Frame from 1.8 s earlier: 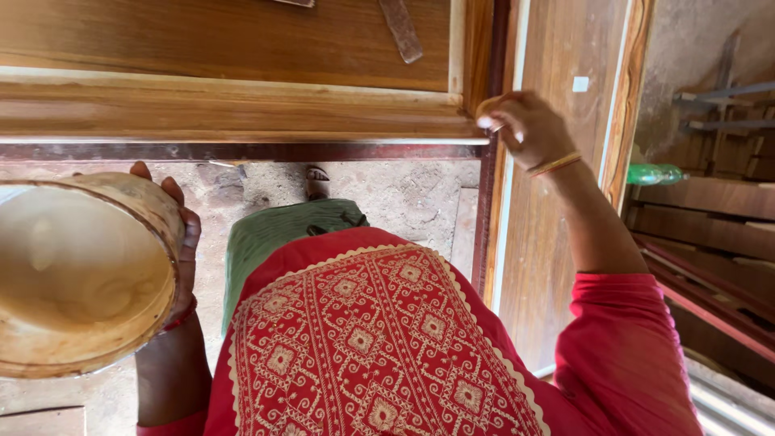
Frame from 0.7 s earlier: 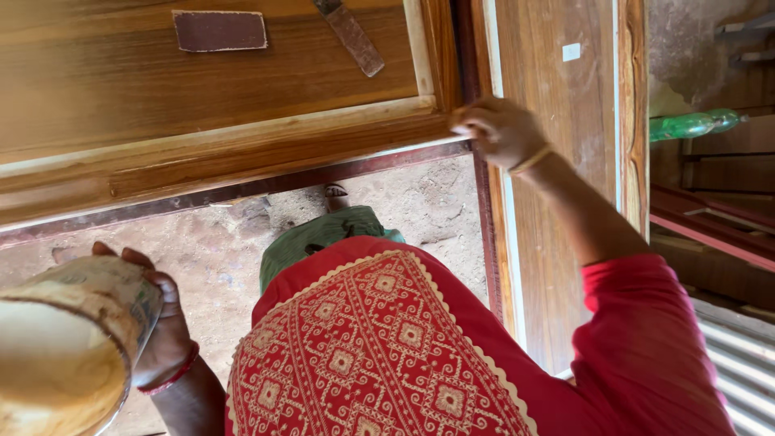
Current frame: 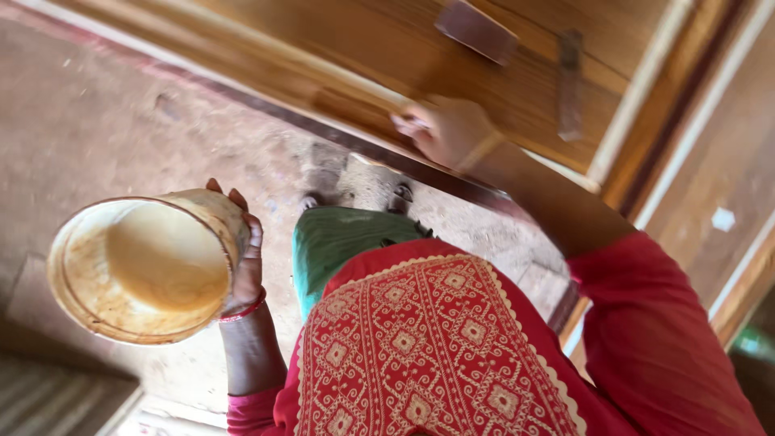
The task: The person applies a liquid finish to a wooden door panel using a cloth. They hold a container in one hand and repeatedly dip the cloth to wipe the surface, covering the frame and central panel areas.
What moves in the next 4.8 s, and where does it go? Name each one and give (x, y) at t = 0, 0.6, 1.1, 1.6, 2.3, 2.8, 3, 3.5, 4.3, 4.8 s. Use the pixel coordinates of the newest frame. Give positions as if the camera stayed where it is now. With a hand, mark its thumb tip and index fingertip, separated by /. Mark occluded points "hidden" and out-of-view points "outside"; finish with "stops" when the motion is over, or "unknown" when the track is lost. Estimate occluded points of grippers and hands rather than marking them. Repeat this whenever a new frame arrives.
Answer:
stained plastic tub: (150, 264) (138, 282) (200, 252) (160, 270) (34, 229) (52, 259) (54, 258) (100, 148) (306, 52) (339, 20)
small stained cloth: (408, 121) (474, 145) (527, 164) outside (437, 127) (446, 129) (449, 130) (457, 132) (262, 54) (344, 55)
left hand: (167, 243)/(180, 198) (140, 261)/(142, 220) (195, 230)/(199, 189) (131, 256)/(132, 216) (26, 192)/(33, 145) (22, 229)/(31, 181) (24, 235)/(33, 186) (61, 135)/(92, 92) (228, 36)/(295, 24) (270, 25)/(334, 7)
right hand: (415, 133)/(409, 114) (241, 50)/(214, 43) (526, 177)/(509, 163) outside (423, 126)/(415, 106) outside outside (446, 134)/(440, 116) (280, 67)/(266, 51) (337, 95)/(319, 72)

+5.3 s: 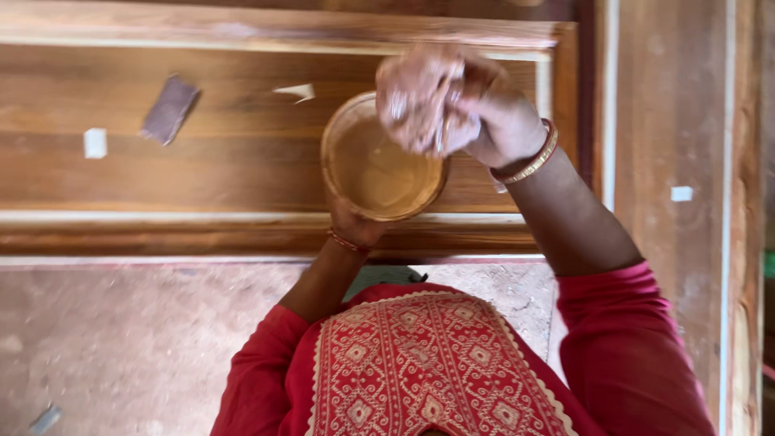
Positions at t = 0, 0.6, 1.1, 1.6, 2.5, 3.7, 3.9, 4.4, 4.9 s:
stained plastic tub: (383, 157) (294, 210) (133, 307) (70, 349) (173, 244) (178, 253) (175, 260) (174, 265) (79, 331)
small stained cloth: (421, 103) (567, 29) (226, 32) (349, 39) (553, 51) (562, 68) (559, 55) (569, 256) (555, 42)
left hand: (338, 157)/(370, 134) (274, 194)/(301, 171) (122, 282)/(137, 251) (72, 322)/(77, 292) (194, 226)/(217, 199) (183, 235)/(199, 215) (177, 243)/(187, 222) (175, 242)/(194, 216) (109, 296)/(126, 253)
right hand: (458, 95)/(426, 73) (562, 30)/(556, 22) (226, 46)/(215, 22) unknown

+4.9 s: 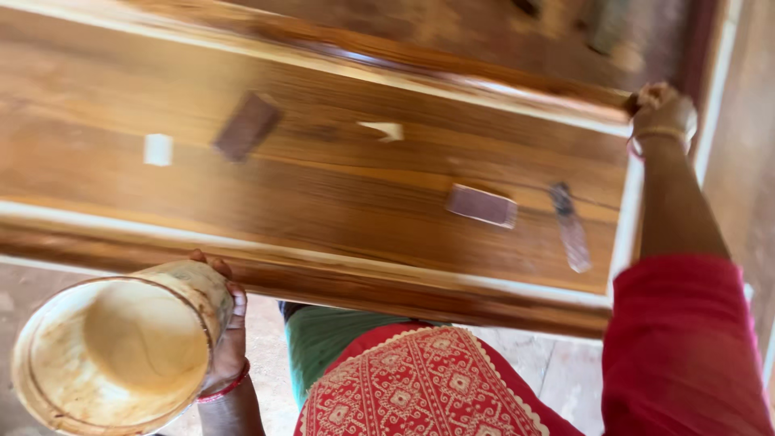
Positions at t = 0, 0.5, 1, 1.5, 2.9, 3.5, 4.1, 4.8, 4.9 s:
stained plastic tub: (121, 348) outside outside outside outside outside outside outside outside
small stained cloth: (644, 99) (272, 3) outside (331, 41) outside outside outside (294, 99) (284, 95)
left hand: (154, 309)/(175, 263) outside outside outside outside outside outside outside outside
right hand: (635, 94)/(635, 88) (275, 15)/outside outside (337, 49)/(317, 47) outside outside outside (295, 106)/(318, 98) (285, 97)/(308, 91)

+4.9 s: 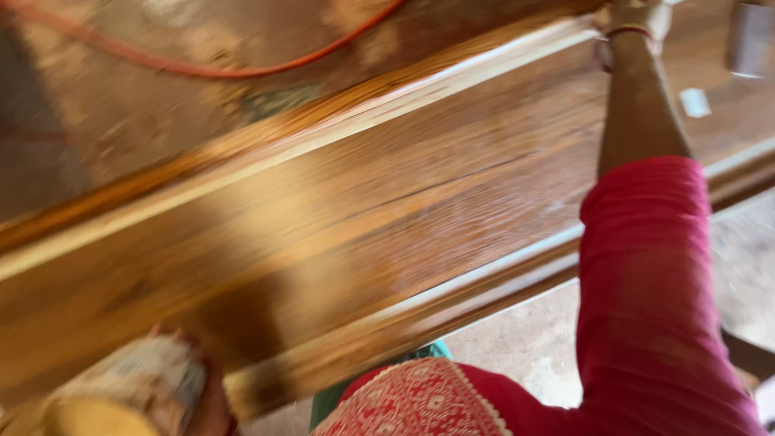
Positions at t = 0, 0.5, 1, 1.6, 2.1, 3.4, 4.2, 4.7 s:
stained plastic tub: (121, 394) outside outside outside outside outside outside outside
small stained cloth: (605, 17) (373, 68) (48, 189) outside (67, 413) outside (51, 372) (265, 301)
left hand: (134, 375)/(140, 345) outside outside outside outside outside outside outside
right hand: (623, 14)/outside (355, 86)/(370, 66) (24, 204)/(26, 170) outside (105, 406)/(75, 418) outside (57, 381)/(47, 373) (275, 306)/(239, 314)

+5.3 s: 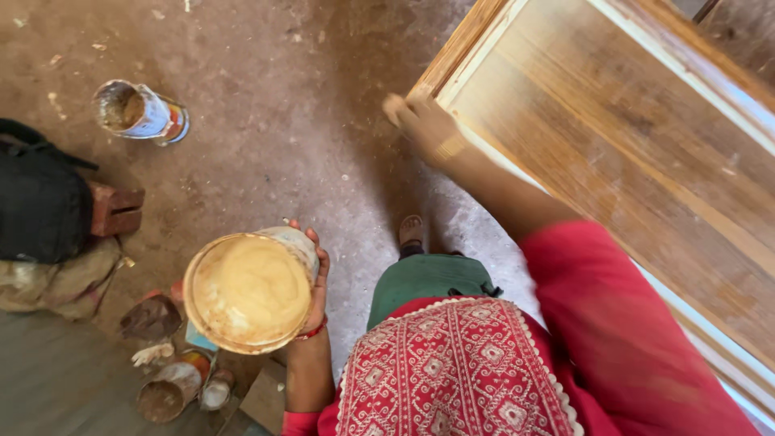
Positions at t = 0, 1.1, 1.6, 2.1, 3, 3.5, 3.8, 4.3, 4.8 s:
stained plastic tub: (252, 289) (236, 239) (227, 214) (259, 176) (251, 160) (295, 143) (274, 137) (254, 146) (320, 205)
small stained cloth: (395, 109) (397, 116) outside (772, 146) (662, 83) (561, 113) (500, 131) (525, 205) (610, 273)
left hand: (251, 269)/(269, 232) (238, 224)/(262, 186) (245, 202)/(261, 169) (278, 155)/(296, 125) (276, 151)/(301, 118) (307, 125)/(337, 98) (277, 122)/(314, 98) (273, 133)/(316, 117) (336, 187)/(381, 175)
right hand: (410, 128)/(401, 113) (405, 133)/(393, 114) outside (742, 152)/(755, 145) (650, 98)/(638, 79) unknown

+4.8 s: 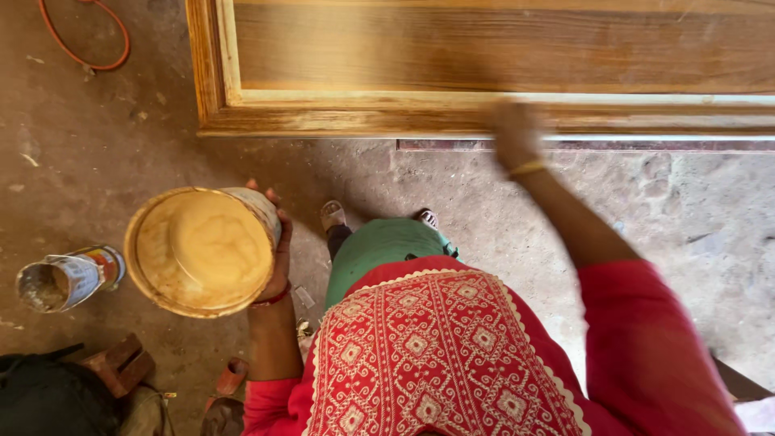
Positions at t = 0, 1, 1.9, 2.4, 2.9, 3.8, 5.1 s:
stained plastic tub: (202, 251) (330, 182) (347, 184) (321, 203) (220, 250) (289, 254) (444, 255)
small stained cloth: (504, 116) (410, 144) (349, 222) (491, 119) (237, 122) (643, 123) outside
left hand: (206, 226)/(235, 188) (268, 187)/(307, 158) (290, 190)/(337, 166) (284, 192)/(324, 171) (203, 233)/(237, 203) (295, 233)/(313, 199) (457, 242)/(454, 202)
right hand: (495, 124)/(481, 116) (430, 169)/(412, 154) (354, 218)/(332, 212) (486, 118)/(480, 108) (246, 123)/(232, 119) (639, 128)/(640, 126) outside

